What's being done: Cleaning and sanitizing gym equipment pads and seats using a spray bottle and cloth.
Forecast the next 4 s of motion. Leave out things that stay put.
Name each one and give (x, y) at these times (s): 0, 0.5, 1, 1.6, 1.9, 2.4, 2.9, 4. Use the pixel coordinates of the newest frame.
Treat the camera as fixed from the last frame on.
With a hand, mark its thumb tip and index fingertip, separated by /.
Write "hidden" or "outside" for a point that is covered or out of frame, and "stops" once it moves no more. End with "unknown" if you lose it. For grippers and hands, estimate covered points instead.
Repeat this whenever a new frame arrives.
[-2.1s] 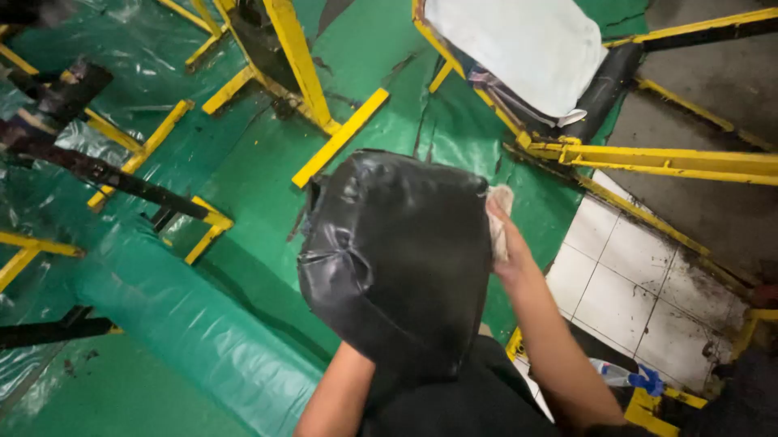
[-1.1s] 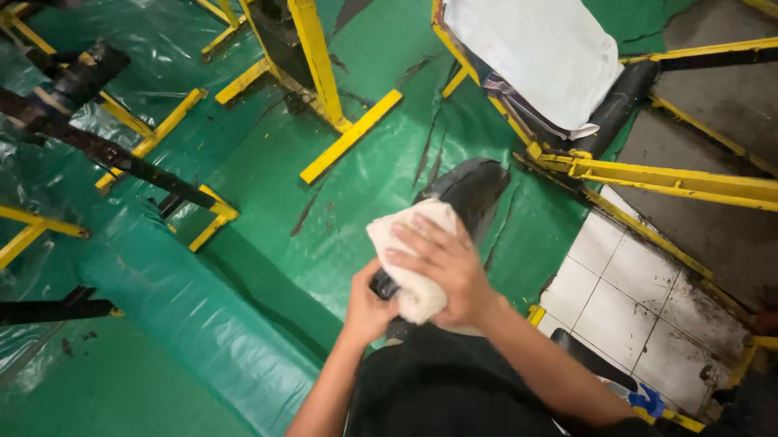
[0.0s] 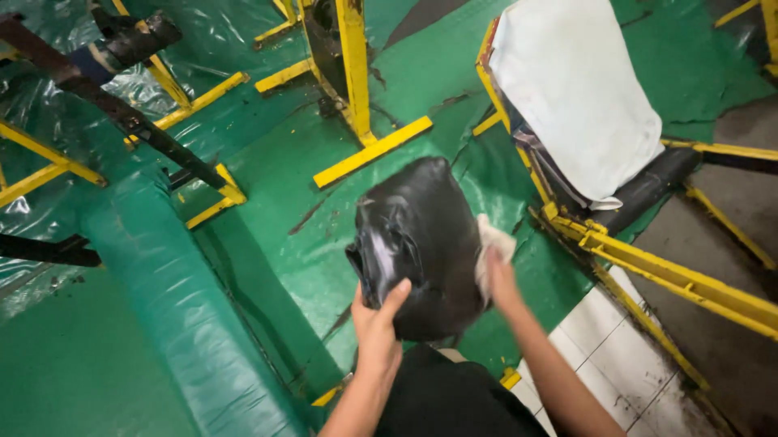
black padded seat cushion: (419, 249) (447, 247) (364, 205) (358, 198) (368, 227) (404, 217) (431, 242) (454, 197)
cream cleaning cloth: (492, 249) (521, 196) (421, 251) (367, 279) (460, 196) (306, 198) (481, 150) (561, 216)
left hand: (404, 285)/(384, 265) (434, 321)/(413, 271) (341, 283)/(342, 259) (316, 262)/(333, 252) (315, 296)/(331, 291) (330, 299)/(340, 261) (382, 327)/(383, 274) (400, 243)/(414, 229)
right hand: (490, 254)/(483, 241) (517, 195)/(509, 191) (403, 275)/(409, 234) (337, 279)/(375, 239) (454, 192)/(461, 183) (295, 240)/(298, 190) (489, 153)/(478, 152) (537, 220)/(558, 191)

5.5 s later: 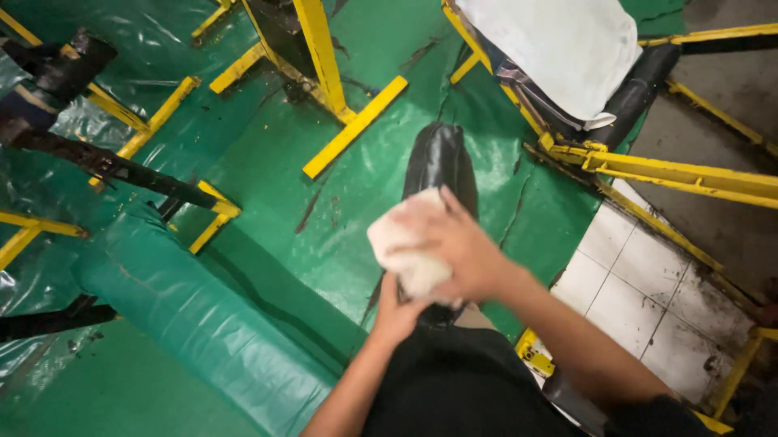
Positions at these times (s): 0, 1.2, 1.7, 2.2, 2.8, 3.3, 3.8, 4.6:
black padded seat cushion: (440, 182) (559, 182) (502, 148) (473, 187) (457, 182) (498, 216) (464, 187) (444, 207)
cream cleaning cloth: (410, 240) (603, 118) (546, 165) (571, 170) (611, 156) (675, 173) (556, 249) (483, 218)
left hand: (432, 292)/(414, 256) (537, 261)/(509, 218) (502, 254)/(471, 214) (460, 308)/(429, 243) (392, 239)/(395, 210) (402, 261)/(407, 236) (470, 224)/(454, 196) (418, 254)/(427, 233)
right hand: (422, 289)/(391, 251) (609, 103)/(587, 116) (545, 217)/(527, 166) (570, 159)/(546, 153) (577, 188)/(579, 169) (638, 193)/(630, 159) (534, 265)/(557, 206) (476, 258)/(468, 188)

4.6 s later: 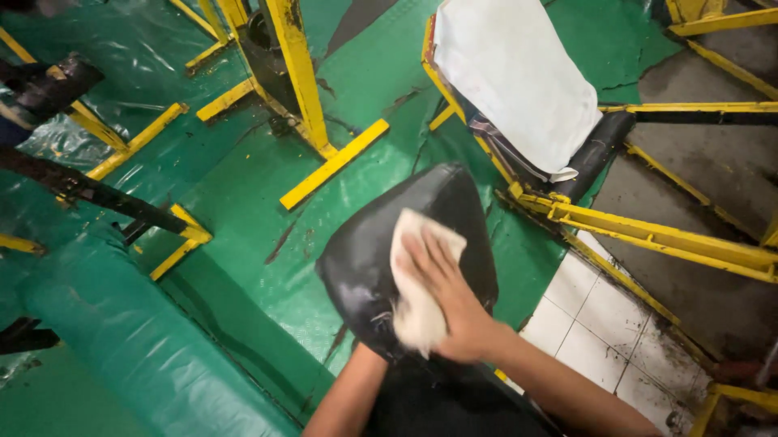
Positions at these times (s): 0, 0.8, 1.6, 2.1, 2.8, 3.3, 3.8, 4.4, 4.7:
black padded seat cushion: (401, 257) (361, 279) (428, 323) (451, 347) (341, 399) outside outside outside outside
cream cleaning cloth: (421, 279) (403, 338) (527, 305) (560, 371) (398, 396) outside (317, 428) outside outside
left hand: (371, 303)/(385, 280) (315, 299)/(351, 286) (373, 332)/(373, 317) (357, 386)/(379, 361) outside outside outside outside outside
right hand: (412, 317)/(408, 250) (393, 367)/(385, 322) (513, 306)/(505, 296) (537, 382)/(536, 354) (392, 402)/(398, 383) outside outside outside outside

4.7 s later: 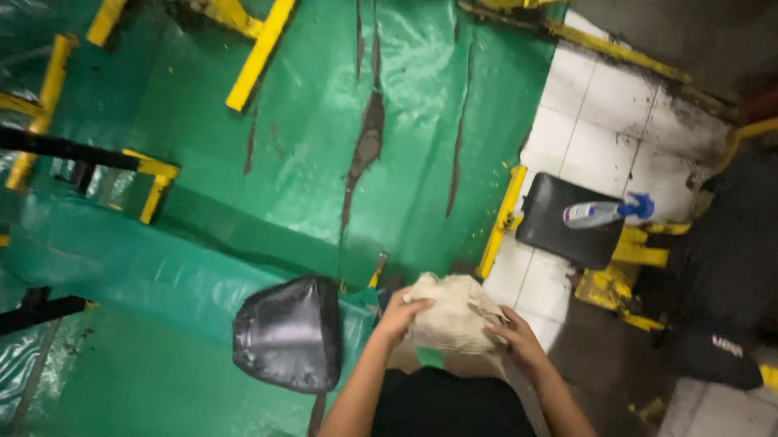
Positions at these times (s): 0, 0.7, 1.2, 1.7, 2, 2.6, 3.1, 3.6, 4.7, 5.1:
cream cleaning cloth: (453, 313) (489, 261) (434, 211) (385, 161) (384, 129) (436, 25) (480, 11) outside outside outside
spray bottle with blue trigger: (602, 214) (602, 214) (598, 224) (584, 193) (519, 117) (525, 15) outside outside outside outside
left hand: (432, 303)/(435, 291) (461, 232)/(482, 228) (389, 205)/(416, 187) (342, 149)/(367, 133) (342, 119)/(368, 100) (383, 41)/(417, 11) (457, 16)/(454, 7) outside outside outside
right hand: (487, 324)/(483, 307) (548, 259)/(546, 248) (588, 230)/(612, 220) (576, 189)/(590, 197) (515, 121)/(521, 109) (508, 24)/outside outside outside outside outside

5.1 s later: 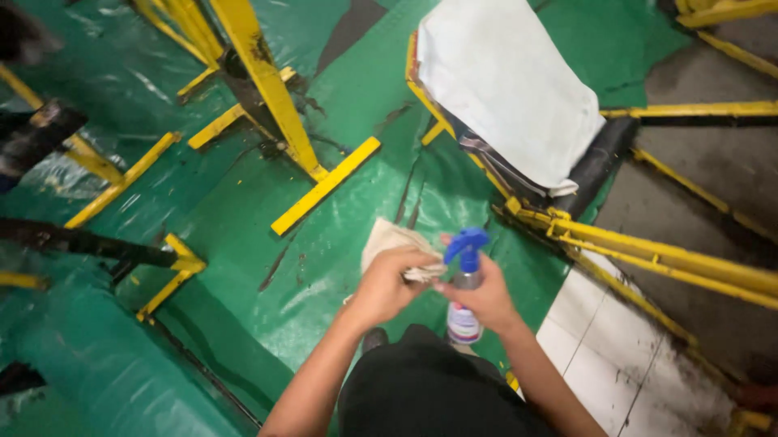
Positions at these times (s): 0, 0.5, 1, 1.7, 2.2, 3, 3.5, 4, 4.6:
cream cleaning cloth: (395, 252) (457, 259) (414, 287) (407, 310) (396, 292) (507, 279) (504, 275) (406, 296) (402, 320)
spray bottle with blue trigger: (466, 291) (521, 283) (450, 282) (473, 322) (454, 301) (570, 273) (566, 271) (479, 289) (474, 333)
left hand: (429, 282)/(435, 260) (463, 278)/(452, 244) (421, 296)/(415, 246) (388, 311)/(401, 286) (386, 297)/(394, 283) (494, 284)/(491, 269) (467, 283)/(470, 273) (374, 292)/(373, 291) (352, 309)/(346, 304)
right hand: (443, 283)/(451, 242) (503, 269)/(503, 250) (440, 299)/(433, 268) (457, 319)/(453, 300) (431, 313)/(429, 300) (543, 286)/(548, 276) (539, 280)/(549, 271) (454, 296)/(456, 283) (449, 339)/(454, 331)

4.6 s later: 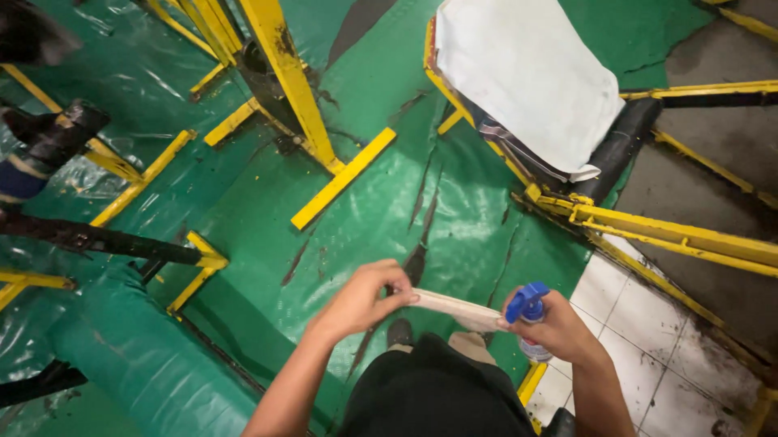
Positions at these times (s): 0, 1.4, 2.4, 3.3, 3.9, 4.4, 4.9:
cream cleaning cloth: (459, 311) (544, 289) (544, 432) outside outside outside outside
spray bottle with blue trigger: (530, 322) (624, 311) outside outside outside outside outside
left hand: (414, 301)/(407, 296) (516, 279)/(510, 260) outside outside (510, 422)/(525, 423) outside outside
right hand: (505, 328)/(509, 320) (593, 308)/(597, 307) outside outside outside outside outside

